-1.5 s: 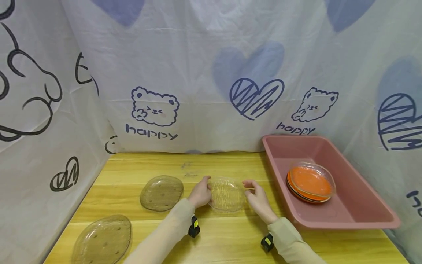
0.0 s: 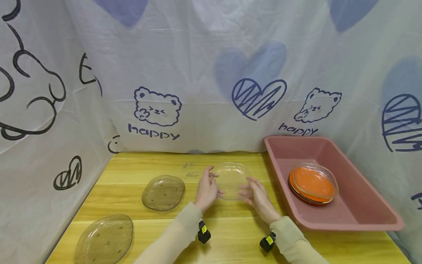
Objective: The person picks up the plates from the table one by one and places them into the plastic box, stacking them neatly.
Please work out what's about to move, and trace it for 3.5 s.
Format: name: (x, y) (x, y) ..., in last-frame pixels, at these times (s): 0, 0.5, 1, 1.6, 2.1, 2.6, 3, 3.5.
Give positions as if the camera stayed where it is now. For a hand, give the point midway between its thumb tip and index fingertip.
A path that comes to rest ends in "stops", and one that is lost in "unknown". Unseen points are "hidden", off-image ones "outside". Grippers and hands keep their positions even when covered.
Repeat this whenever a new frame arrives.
clear glass plate: (231, 181) (233, 182) (235, 184) (235, 182) (237, 180) (253, 169) (276, 159) (301, 156)
left hand: (212, 169) (215, 170) (216, 170) (216, 167) (213, 165) (220, 164) (239, 164) (275, 176)
right hand: (245, 177) (242, 177) (242, 179) (243, 177) (248, 177) (264, 167) (283, 158) (305, 153)

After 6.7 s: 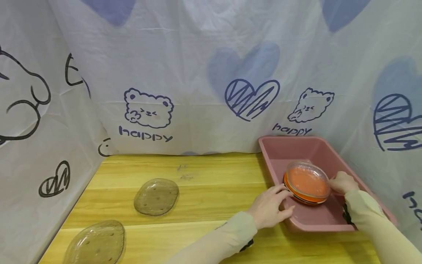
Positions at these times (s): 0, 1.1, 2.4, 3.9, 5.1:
smoky brown glass plate: (156, 197) (156, 197) (156, 197) (162, 195) (191, 185)
left hand: (288, 196) (220, 169) (151, 175) (152, 189) (180, 174)
right hand: (322, 181) (259, 157) (204, 185) (196, 192) (221, 186)

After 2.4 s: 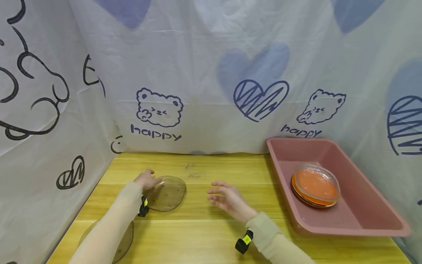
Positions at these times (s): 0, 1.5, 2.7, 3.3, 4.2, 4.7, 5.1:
smoky brown glass plate: (166, 194) (171, 192) (199, 184) (222, 180) (231, 184) (234, 186) (237, 184)
left hand: (160, 173) (161, 186) (188, 173) (206, 169) (214, 171) (216, 174) (216, 169)
right hand: (211, 183) (204, 190) (228, 185) (244, 178) stops

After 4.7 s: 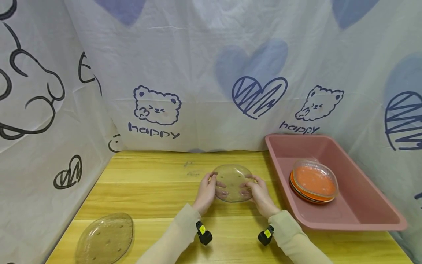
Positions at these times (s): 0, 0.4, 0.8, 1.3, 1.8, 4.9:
smoky brown glass plate: (233, 183) (236, 181) (241, 175) (263, 163) (288, 160) (315, 179)
left hand: (215, 171) (215, 167) (216, 162) (229, 162) (257, 169) (290, 196)
right hand: (242, 176) (245, 175) (252, 169) (270, 160) (295, 157) (330, 177)

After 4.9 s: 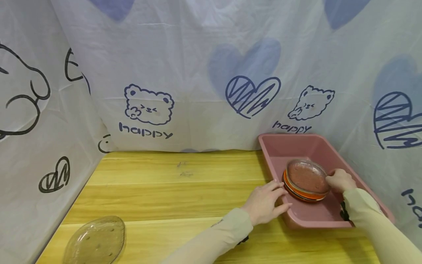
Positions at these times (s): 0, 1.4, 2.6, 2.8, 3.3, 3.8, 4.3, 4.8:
left hand: (284, 195) (275, 188) (189, 173) (171, 178) (132, 196) (115, 207) (109, 217) (112, 215)
right hand: (322, 175) (307, 160) (234, 162) (219, 170) (187, 192) (177, 202) (170, 207) (171, 206)

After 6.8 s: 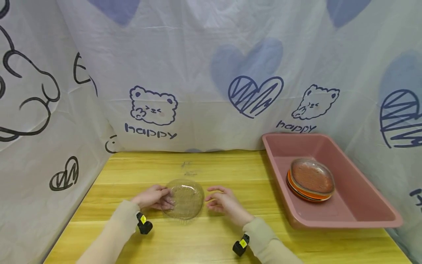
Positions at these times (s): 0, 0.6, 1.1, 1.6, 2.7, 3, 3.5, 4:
smoky brown glass plate: (183, 199) (203, 184) (217, 177) (225, 177) (233, 179) (237, 178) (252, 172) (276, 166)
left hand: (174, 190) (192, 177) (204, 169) (211, 169) (217, 169) (216, 166) (222, 164) (244, 169)
right hand: (208, 189) (228, 181) (235, 174) (239, 171) (239, 174) (243, 173) (258, 167) (278, 162)

